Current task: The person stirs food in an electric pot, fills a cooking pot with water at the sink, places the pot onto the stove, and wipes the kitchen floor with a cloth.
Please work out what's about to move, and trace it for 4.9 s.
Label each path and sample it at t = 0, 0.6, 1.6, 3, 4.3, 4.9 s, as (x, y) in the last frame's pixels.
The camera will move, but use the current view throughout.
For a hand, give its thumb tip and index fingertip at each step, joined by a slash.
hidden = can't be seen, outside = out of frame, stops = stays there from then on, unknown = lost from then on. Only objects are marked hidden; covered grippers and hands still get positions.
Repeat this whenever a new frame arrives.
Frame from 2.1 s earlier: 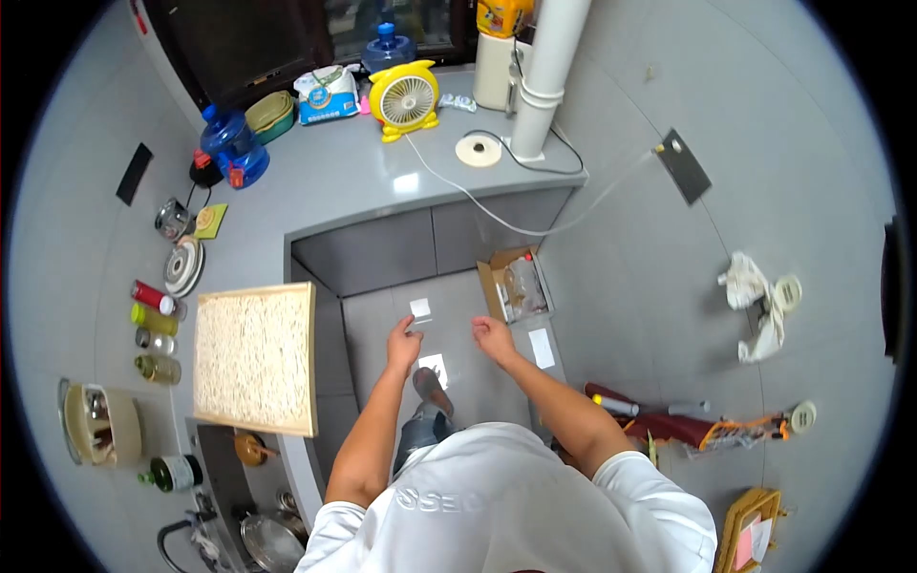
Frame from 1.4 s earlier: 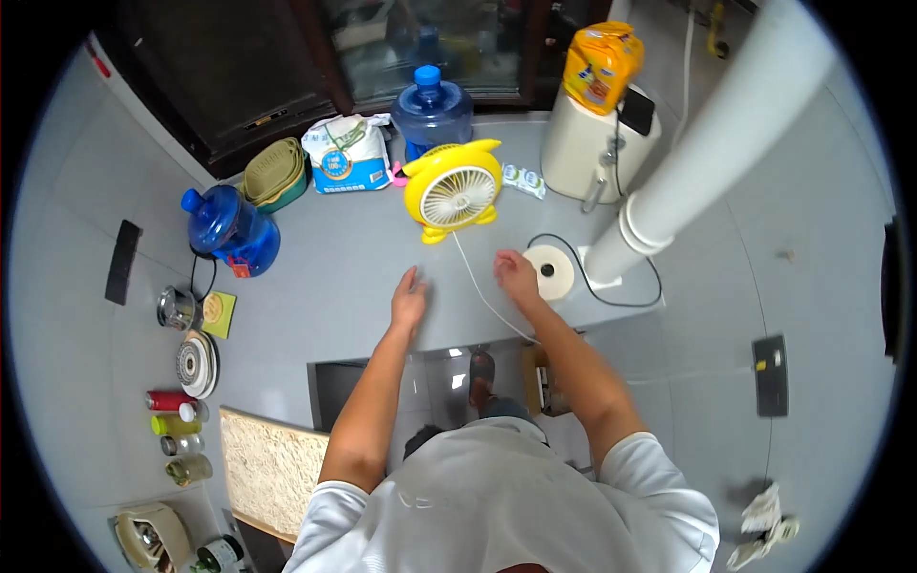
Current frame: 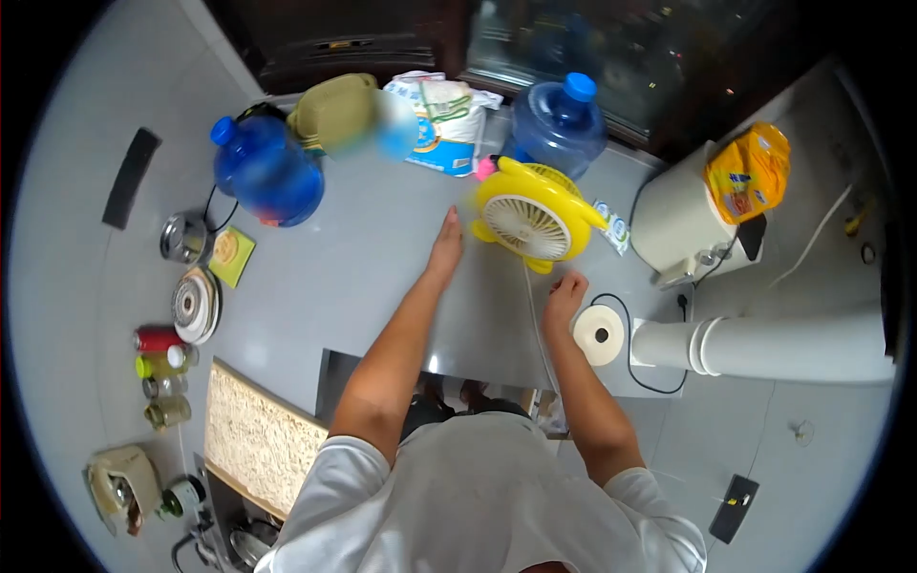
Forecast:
green square pad with pancake picture: (229, 255) (229, 255) (229, 255) (189, 305) (195, 299) (195, 299)
blue water jug with red tap: (269, 172) (269, 172) (269, 172) (269, 172) (273, 175) (261, 199)
left hand: (456, 212)/(455, 207) (323, 327)/(327, 315) (235, 297)/(233, 292) (193, 336)/(192, 330) (246, 213)/(253, 209) (244, 236)/(252, 231)
right hand: (572, 272)/(565, 273) (385, 304)/(386, 302) (253, 242)/(255, 236) (203, 291)/(205, 286) (302, 166)/(314, 160) (285, 183)/(291, 188)

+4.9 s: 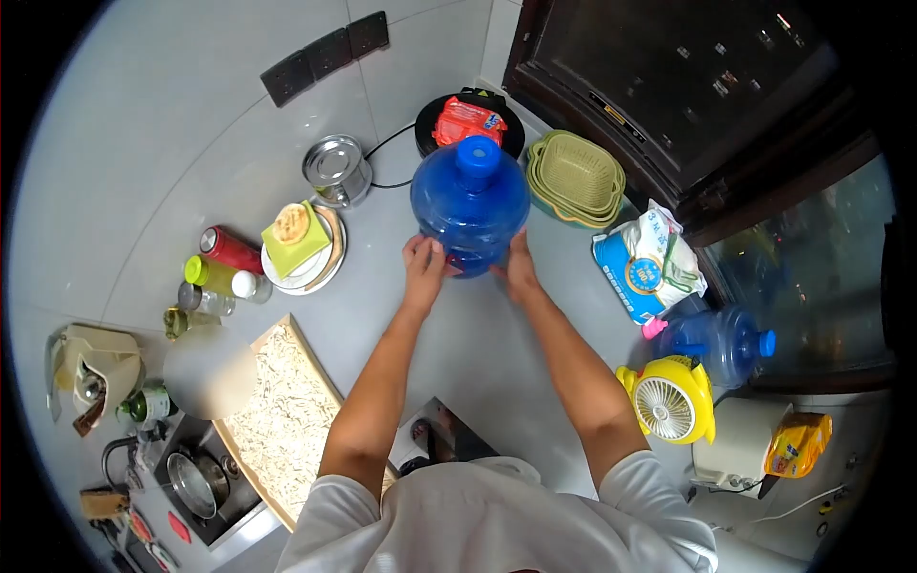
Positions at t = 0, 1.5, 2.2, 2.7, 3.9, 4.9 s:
blue water jug with red tap: (470, 205) (418, 177) stops
steel pot with black handles: (195, 483) (195, 483) (195, 483) (195, 483) (201, 481) (191, 504)
left hand: (436, 242)/(442, 237) (244, 499)/(239, 472) (202, 529)/(189, 517) (181, 495)/(173, 483) (196, 515)/(200, 514) (181, 532)/(185, 532)
right hand: (523, 223)/(510, 221) (282, 434)/(283, 425) (188, 498)/(188, 489) (155, 452)/(157, 434) (193, 438)/(197, 435) (176, 462)/(182, 460)

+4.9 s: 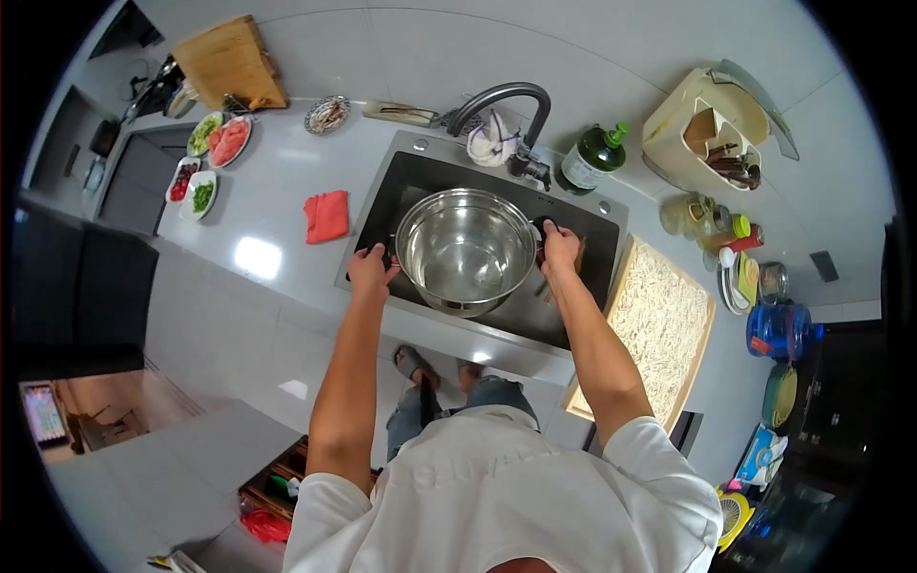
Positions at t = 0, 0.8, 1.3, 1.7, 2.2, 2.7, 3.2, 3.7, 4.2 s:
steel pot with black handles: (466, 251) (231, 298) (135, 318) (103, 297) (85, 251) (87, 193) (100, 132) (127, 87) (144, 70)
left hand: (380, 243)/(379, 247) (170, 334)/(178, 333) (111, 356)/(115, 355) (87, 333)/(90, 333) (70, 274)/(72, 273) (72, 207)/(74, 207) (86, 141)/(88, 141) (112, 95)/(114, 95) (130, 76)/(131, 76)
right hand: (547, 220)/(548, 226) (290, 226)/(294, 234) (143, 259)/(148, 263) (106, 246)/(109, 248) (92, 217)/(93, 220) (93, 168)/(95, 170) (106, 114)/(107, 115) (134, 69)/(135, 70) (151, 56)/(152, 55)

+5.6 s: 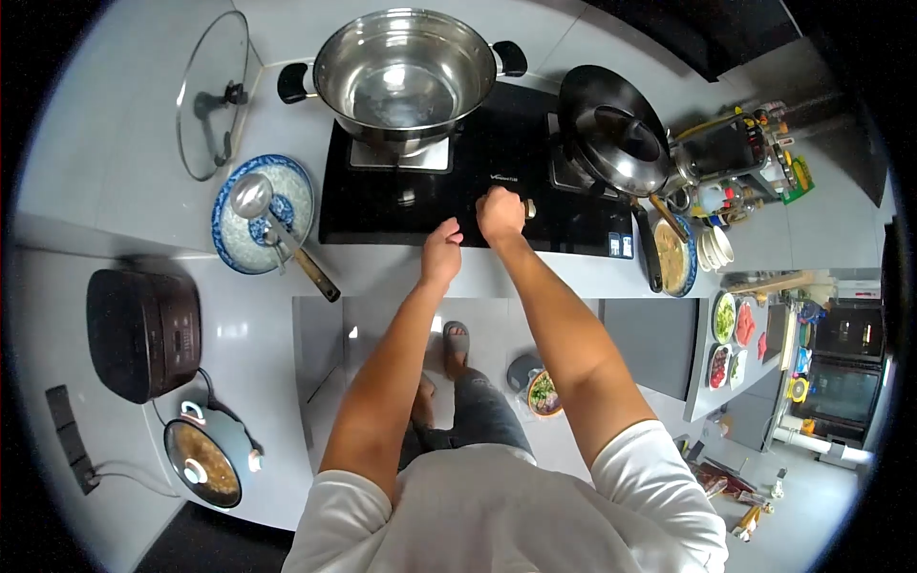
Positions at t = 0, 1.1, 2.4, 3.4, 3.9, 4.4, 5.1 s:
domed steel and glass lid: (622, 149) (622, 149) (619, 126) (402, 63) (402, 62) (429, 67) (429, 67)
left hand: (450, 241)/(456, 221) (456, 242)/(457, 217) (582, 137)/(577, 112) (324, 127)/(324, 90) (326, 118)/(323, 80) (611, 204)/(631, 180) (699, 424)/(710, 421)
right hand: (485, 198)/(491, 203) (484, 207)/(485, 201) (647, 95)/(653, 92) (397, 20)/(405, 5) (397, 25)/(409, 5) (643, 185)/(649, 169) (711, 422)/(715, 415)

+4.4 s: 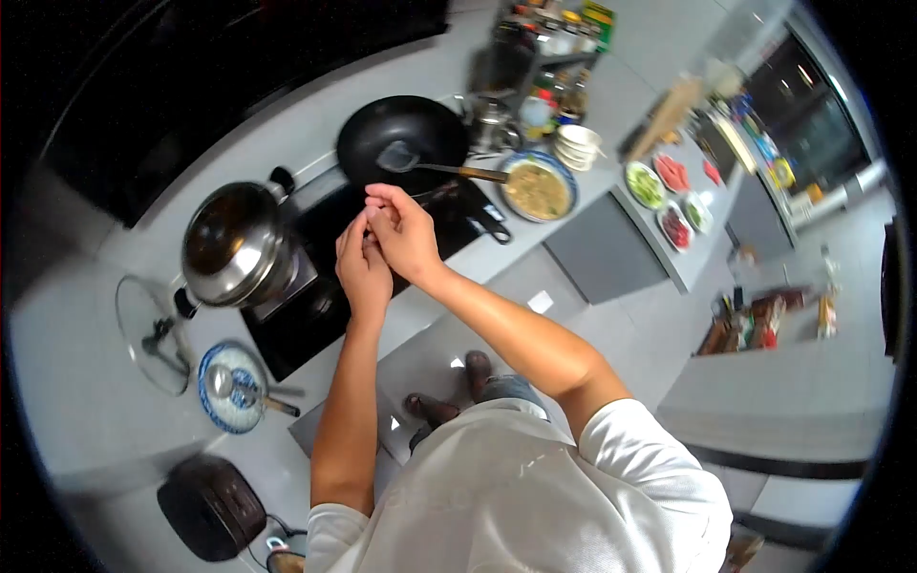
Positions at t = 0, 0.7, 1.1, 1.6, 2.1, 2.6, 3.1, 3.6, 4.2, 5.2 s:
red cleaning cloth: (712, 172) (712, 172) (712, 172) (712, 172) (712, 172) (712, 172) (714, 173) (746, 170) (772, 210) (737, 235)
left hand: (371, 240)/(370, 212) (665, 301)/(674, 291) (720, 319)/(726, 313) (745, 270)/(749, 266) (747, 227)/(747, 222) (728, 185)/(726, 181) (712, 168)/(713, 162) (744, 165)/(743, 161) (773, 203)/(774, 202) (734, 222)/(733, 223)
right hand: (375, 211)/(371, 195) (676, 290)/(676, 281) (732, 316)/(732, 309) (757, 268)/(755, 265) (755, 226)/(753, 223) (741, 190)/(738, 188) (721, 173)/(719, 169) (754, 167)/(752, 168) (776, 207)/(774, 207) (745, 237)/(742, 236)

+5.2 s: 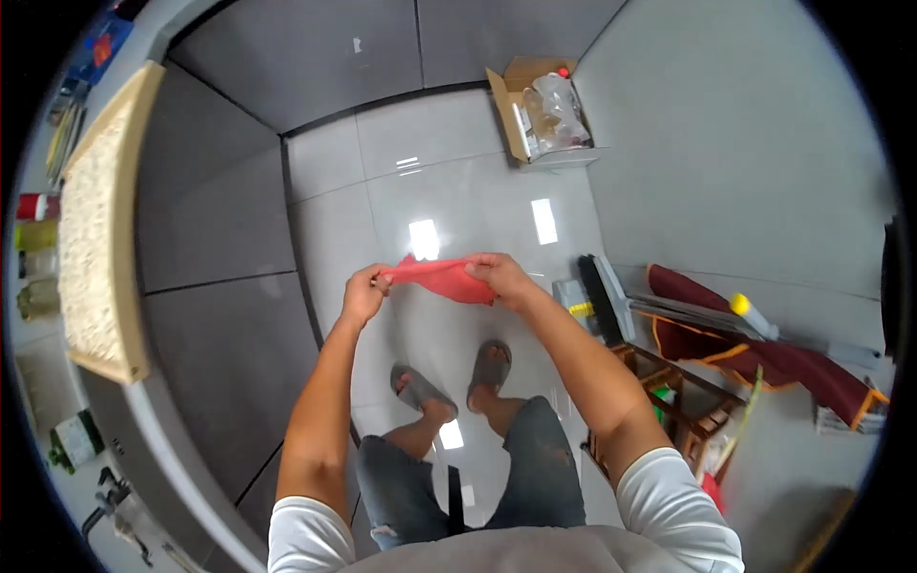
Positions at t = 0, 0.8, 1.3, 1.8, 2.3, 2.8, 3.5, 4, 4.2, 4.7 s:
red cleaning cloth: (444, 278) (446, 196) (450, 191) (438, 146) (455, 126) (424, 150) (375, 165) (341, 154) (355, 164) (335, 135)
left hand: (390, 276)/(394, 274) (398, 207)/(392, 194) (399, 189)/(387, 175) (399, 188)/(386, 175) (399, 187)/(386, 175) (353, 198)/(334, 190) (353, 200)/(332, 191) (352, 200)/(326, 191) stops
right hand: (469, 267)/(459, 265) (446, 201)/(446, 187) (437, 192)/(445, 174) (421, 147)/(433, 130) (440, 126)/(454, 111) (412, 156)/(415, 137) (362, 173)/(362, 155) (331, 165)/(328, 149) (348, 174)/(342, 159) (322, 140)/(322, 127)

